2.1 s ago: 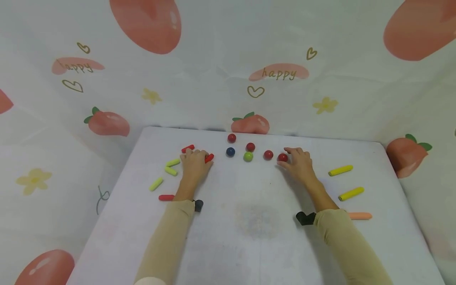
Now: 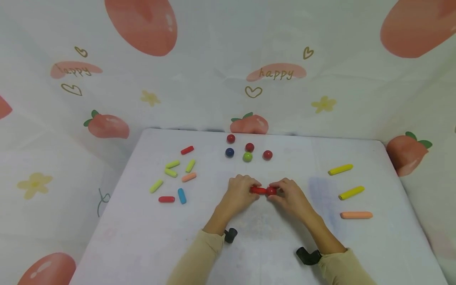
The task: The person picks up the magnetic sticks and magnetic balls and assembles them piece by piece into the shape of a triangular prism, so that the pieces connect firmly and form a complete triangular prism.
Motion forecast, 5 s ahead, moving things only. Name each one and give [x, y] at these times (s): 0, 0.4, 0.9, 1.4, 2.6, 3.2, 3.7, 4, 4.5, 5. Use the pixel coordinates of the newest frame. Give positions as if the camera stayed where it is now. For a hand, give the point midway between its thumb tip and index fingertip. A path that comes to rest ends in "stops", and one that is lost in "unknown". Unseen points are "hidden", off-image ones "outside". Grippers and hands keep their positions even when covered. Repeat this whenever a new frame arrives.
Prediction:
blue magnetic ball: [229, 152] [229, 152] [231, 153] [234, 162] [245, 189] stops
short peach magnetic stick: [189, 177] [189, 177] [189, 177] [189, 177] [189, 177] [190, 177] [191, 177] [191, 176] [214, 169] [245, 174]
left hand: [258, 192] [232, 158] [229, 153] [232, 164] [245, 191] [200, 170] [188, 174] [190, 175] [214, 168] [243, 175]

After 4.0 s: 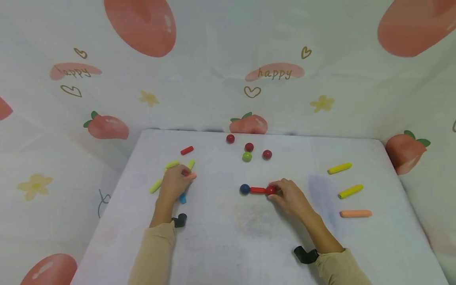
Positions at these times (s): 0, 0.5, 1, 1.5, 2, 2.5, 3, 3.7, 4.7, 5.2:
red magnetic ball: [271, 190] [271, 190] [271, 190] [271, 190] [271, 190] [271, 190] [271, 190] [271, 190] [270, 194] [262, 198]
short peach magnetic stick: [190, 177] [214, 169] [244, 174] [250, 176] [249, 179] [248, 179] [248, 179] [248, 179] [251, 180] [256, 177]
red magnetic ball: [267, 154] [267, 154] [267, 154] [267, 154] [267, 154] [267, 154] [267, 154] [264, 161] [257, 170] [267, 173]
left hand: [190, 175] [214, 168] [243, 174] [248, 177] [248, 181] [244, 191] [245, 192] [245, 193] [245, 192] [242, 183]
right hand: [268, 194] [268, 194] [267, 194] [267, 194] [267, 195] [266, 185] [270, 151] [263, 161] [256, 170] [265, 175]

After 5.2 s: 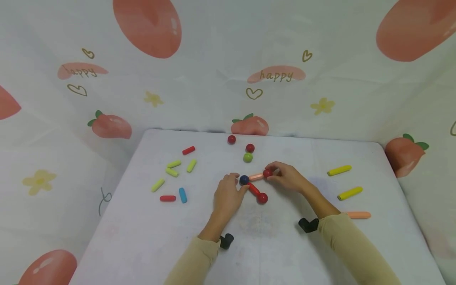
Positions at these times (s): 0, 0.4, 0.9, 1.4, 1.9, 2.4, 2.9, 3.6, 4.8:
short red magnetic stick: [254, 189] [251, 184] [252, 176] stops
red magnetic ball: [262, 198] [252, 195] [245, 185] stops
blue magnetic ball: [244, 180] [249, 172] [258, 166] stops
red magnetic ball: [268, 173] [271, 182] [268, 188] stops
short lime magnetic stick: [192, 165] [192, 165] [192, 165] [193, 163] [197, 165] [242, 173] [258, 185] [258, 188] [258, 189]
left hand: [243, 183] [253, 197] [243, 183] [191, 160] [195, 165] [241, 175] [258, 187] [257, 189] [244, 190]
right hand: [265, 175] [270, 187] [265, 190] stops

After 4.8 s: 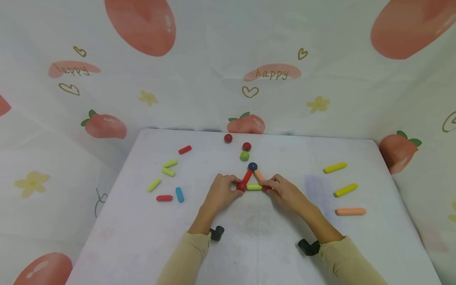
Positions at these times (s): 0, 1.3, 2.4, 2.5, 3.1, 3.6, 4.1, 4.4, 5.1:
short red magnetic stick: [247, 177] [247, 177] [247, 177] [247, 177] [247, 177] [251, 176] [257, 180] stops
blue magnetic ball: [252, 166] [252, 166] [252, 166] [252, 166] [252, 166] [258, 168] [269, 177] stops
short peach magnetic stick: [259, 177] [259, 177] [259, 177] [259, 177] [259, 177] [263, 178] [266, 189] stops
red magnetic ball: [266, 186] [267, 187] [267, 187] [267, 187] [267, 187] [267, 189] [264, 201] stops
short lime magnetic stick: [170, 164] [170, 163] [205, 157] [219, 164] [242, 181] [244, 181] [246, 179] stops
left hand: [241, 189] [168, 161] [203, 157] [218, 165] [242, 183] [237, 179] [243, 183] [235, 171] [181, 146]
right hand: [263, 189] [266, 189] [265, 188] [266, 188] [266, 188] [266, 193] [267, 176] stops

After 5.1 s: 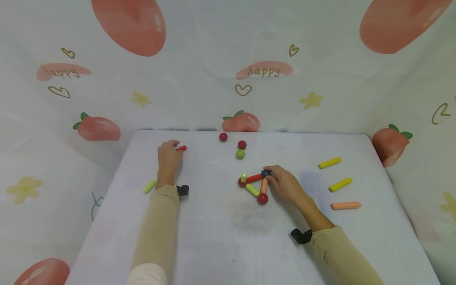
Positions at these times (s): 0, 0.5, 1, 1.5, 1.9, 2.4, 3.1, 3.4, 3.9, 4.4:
short red magnetic stick: [254, 178] [254, 178] [254, 178] [254, 178] [254, 178] [248, 177] [237, 179] [238, 179] [238, 179] [241, 177]
red magnetic ball: [242, 183] [242, 183] [242, 183] [242, 183] [242, 183] [238, 185] [228, 188] [228, 188] stops
blue magnetic ball: [266, 173] [266, 173] [266, 173] [266, 173] [266, 173] [256, 170] [246, 170] [246, 171] [246, 171] [249, 170]
short peach magnetic stick: [264, 186] [264, 186] [264, 186] [264, 186] [264, 186] [259, 181] [249, 181] [248, 182] [248, 182] [251, 178]
red magnetic ball: [262, 199] [262, 199] [262, 199] [262, 199] [262, 199] [261, 195] [254, 194] stops
short lime magnetic stick: [252, 190] [252, 190] [252, 190] [251, 190] [251, 190] [250, 190] [241, 191] stops
short lime magnetic stick: [244, 177] [244, 177] [244, 177] [244, 177] [244, 177] [238, 181] [228, 184] [229, 184] [229, 184] [233, 182]
short red magnetic stick: [181, 149] [184, 152] [213, 155] [262, 194] [263, 194] [263, 191] [254, 190] stops
green magnetic ball: [240, 154] [240, 154] [240, 154] [240, 154] [240, 154] [240, 154] [240, 155] [246, 159] [257, 179] [257, 185]
left hand: [176, 147] [177, 154] [211, 157] [263, 197] [260, 198] [238, 186] [229, 190] stops
right hand: [264, 174] [264, 174] [265, 174] [265, 173] [263, 173] [256, 170] [238, 157] [246, 159] [256, 181] [257, 188]

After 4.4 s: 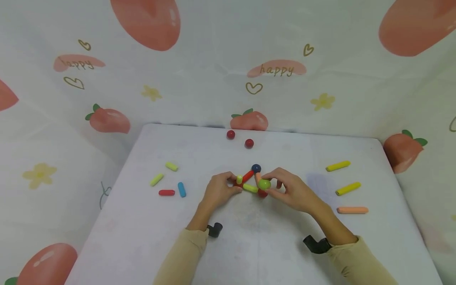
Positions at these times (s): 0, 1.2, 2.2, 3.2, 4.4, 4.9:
short red magnetic stick: [248, 176] [256, 173] [260, 172] [258, 169] stops
red magnetic ball: [237, 184] [248, 184] [251, 182] [249, 181] stops
blue magnetic ball: [256, 169] [263, 165] [267, 163] [263, 161] stops
short peach magnetic stick: [258, 177] [268, 175] [271, 174] [268, 172] stops
red magnetic ball: [262, 193] [274, 187] [277, 186] [274, 183] [275, 181] [274, 179]
short lime magnetic stick: [250, 188] [261, 185] [264, 184] [261, 181] stops
short lime magnetic stick: [239, 180] [249, 177] [252, 175] stops
short red magnetic stick: [263, 191] [276, 185] [279, 184] hidden hidden hidden
green magnetic ball: [264, 184] [279, 180] [281, 179] [280, 174] [280, 172] [280, 170]
red magnetic ball: [249, 143] [249, 143] [253, 148] [251, 168] [251, 170] [252, 165]
left hand: [238, 187] [238, 147] [251, 148] [250, 169] [249, 182] [249, 179]
right hand: [263, 187] [274, 191] [275, 190] [275, 187] [304, 180] [339, 191]

